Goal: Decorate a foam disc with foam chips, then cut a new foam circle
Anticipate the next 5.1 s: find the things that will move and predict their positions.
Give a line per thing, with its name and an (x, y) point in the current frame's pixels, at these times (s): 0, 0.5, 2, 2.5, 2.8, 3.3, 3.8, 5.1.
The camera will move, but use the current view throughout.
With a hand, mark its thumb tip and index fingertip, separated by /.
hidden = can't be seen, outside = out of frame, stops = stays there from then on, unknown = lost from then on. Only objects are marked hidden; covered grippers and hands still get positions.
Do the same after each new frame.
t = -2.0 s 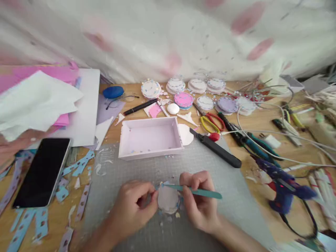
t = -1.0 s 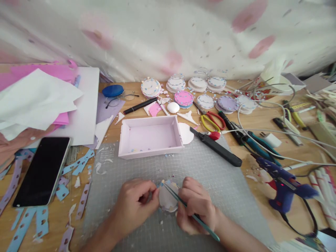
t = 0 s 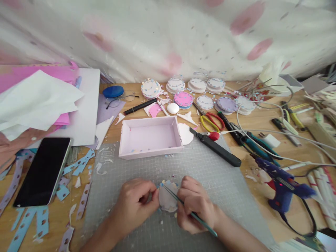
teal tweezers: (190, 211) (188, 212) (185, 186) (192, 183) (202, 160) (194, 167) (198, 161) (197, 161)
white oval case: (173, 109) (173, 109) (173, 109) (173, 109) (173, 109) (173, 109) (173, 104) (93, 68)
left hand: (154, 189)/(151, 202) (154, 189)/(151, 202) (153, 192)/(147, 205) (153, 191)/(146, 204) (155, 188)/(148, 200) (166, 122)/(167, 124) (179, 107)/(178, 103) (116, 92)/(115, 84)
right hand: (181, 204)/(191, 220) (178, 204)/(185, 219) (181, 190)/(179, 189) (184, 188)/(182, 186) (206, 156)/(203, 158) (198, 160)/(199, 163) (201, 154)/(201, 159) (198, 155)/(199, 159)

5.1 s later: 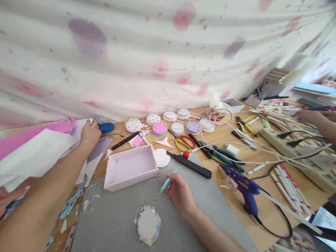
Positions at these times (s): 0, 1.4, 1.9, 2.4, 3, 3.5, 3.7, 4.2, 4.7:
teal tweezers: (169, 181) (178, 185) (183, 193) (182, 196) (178, 199) (179, 197) (179, 197) (180, 195) (190, 187)
white oval case: (90, 121) (95, 132) stops
left hand: (107, 134)/(107, 128) (154, 244)/(137, 210) (142, 235)/(140, 215) (145, 237)/(140, 210) (145, 237)/(140, 218) (146, 235)/(143, 220) (144, 236)/(143, 219) (146, 242)/(141, 206) (128, 195)/(129, 188)
right hand: (168, 175)/(172, 179) (177, 187)/(178, 181) (180, 193)/(182, 189) (181, 196)/(184, 194) (177, 198)/(180, 196) (178, 196)/(182, 194) (177, 196)/(180, 194) (178, 195)/(182, 193) (186, 187)/(193, 186)

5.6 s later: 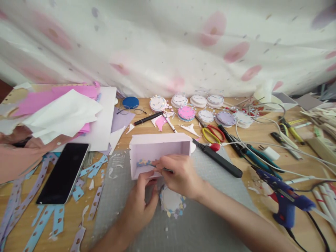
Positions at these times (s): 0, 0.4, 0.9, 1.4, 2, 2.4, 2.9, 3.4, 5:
teal tweezers: (164, 169) (154, 166) (211, 172) (202, 180) (197, 182) (196, 183) (196, 182) (197, 182) (152, 240)
pale pink box: (160, 152) (160, 150) (158, 148) (155, 142) stops
blue hot glue gun: (286, 196) (286, 196) (286, 196) (286, 196) (286, 196) (286, 196) (286, 196) (286, 196) (328, 210)
small pale yellow foam chip: hidden hidden hidden (173, 175) (171, 179) (170, 181) (170, 181) (170, 181) (155, 189)
left hand: (154, 186)/(154, 175) (155, 187)/(155, 176) (153, 181)/(152, 164) (166, 178)/(168, 174) (162, 179)/(165, 185) (164, 181)/(168, 183) (164, 183)/(169, 185) (164, 183)/(170, 185) (155, 205)/(152, 230)
right hand: (163, 167)/(157, 173) (156, 163)/(152, 169) (198, 168)/(209, 175) (194, 178)/(204, 184) (191, 183)/(201, 183) (190, 182)/(200, 184) (190, 182)/(200, 183) (191, 182)/(202, 184) (282, 200)/(310, 217)

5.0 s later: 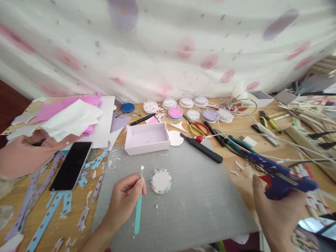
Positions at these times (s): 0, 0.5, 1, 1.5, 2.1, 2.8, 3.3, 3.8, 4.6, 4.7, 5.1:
teal tweezers: (139, 202) (146, 184) (147, 183) (147, 183) (147, 184) (146, 185) (143, 192) (142, 205) (181, 194) (190, 180) (187, 169)
blue hot glue gun: (281, 176) (192, 155) (187, 158) (186, 159) (186, 159) (193, 157) (261, 173) (251, 171) stops
small pale yellow foam chip: (142, 167) (153, 160) (156, 163) (156, 163) (156, 164) (155, 164) (150, 163) (145, 170) (157, 165) (158, 164) (165, 161)
left hand: (142, 178)/(140, 196) (151, 169)/(148, 181) (152, 173)/(143, 181) (153, 172)/(142, 179) (152, 174)/(142, 179) (151, 174)/(143, 182) (146, 174)/(144, 190) (144, 180)/(144, 199) (155, 169)/(155, 190) (145, 162)/(143, 184) (154, 173)/(149, 184)
right hand: (251, 175)/(271, 185) (188, 160)/(193, 158) (185, 164)/(188, 163) (186, 165)/(186, 164) (186, 166)/(188, 166) (187, 162)/(193, 162) (246, 173)/(256, 176) (256, 186)/(271, 193) (174, 183)/(180, 196) (180, 173)/(188, 181) (181, 165)/(186, 169)

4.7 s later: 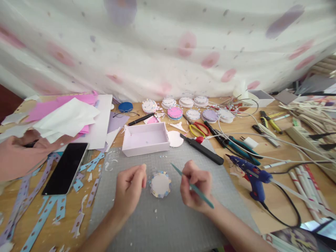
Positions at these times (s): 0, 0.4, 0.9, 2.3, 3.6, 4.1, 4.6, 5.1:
teal tweezers: (192, 185) (189, 173) (182, 181) (179, 186) (175, 178) (192, 158) (195, 153) (196, 153)
small pale yellow foam chip: (158, 167) (165, 164) hidden hidden hidden hidden hidden hidden
left hand: (144, 166)/(142, 189) (154, 176)/(148, 187) (153, 178)/(150, 189) (154, 178)/(150, 190) (151, 176)/(147, 187) (153, 174)/(144, 187) unknown
right hand: (181, 177)/(190, 186) (182, 168)/(188, 173) (174, 176)/(181, 180) (172, 183)/(177, 184) (170, 181)/(165, 176) (187, 158)/(186, 156) (192, 150)/(192, 152) (192, 151)/(192, 152)

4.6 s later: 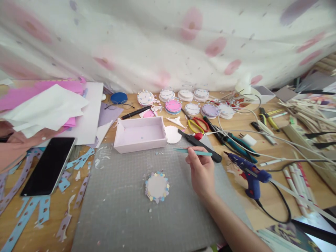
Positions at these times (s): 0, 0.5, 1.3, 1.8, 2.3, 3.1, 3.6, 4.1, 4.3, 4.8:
teal tweezers: (193, 152) (194, 152) (180, 156) (165, 167) (170, 174) (181, 147) (177, 147) (174, 147) (182, 150) (182, 154)
pale pink box: (140, 134) (140, 134) (140, 142) (140, 142) (141, 142) (140, 141) (141, 142) (141, 141) (141, 137) (140, 141)
right hand: (190, 149)/(190, 150) (191, 150)/(190, 150) (175, 155)/(178, 155) (170, 159)/(171, 159) (174, 174)/(174, 174) (180, 150)/(176, 148) (164, 152)/(160, 159) (173, 148)/(168, 149) (179, 150)/(177, 151) (180, 155)/(178, 154)

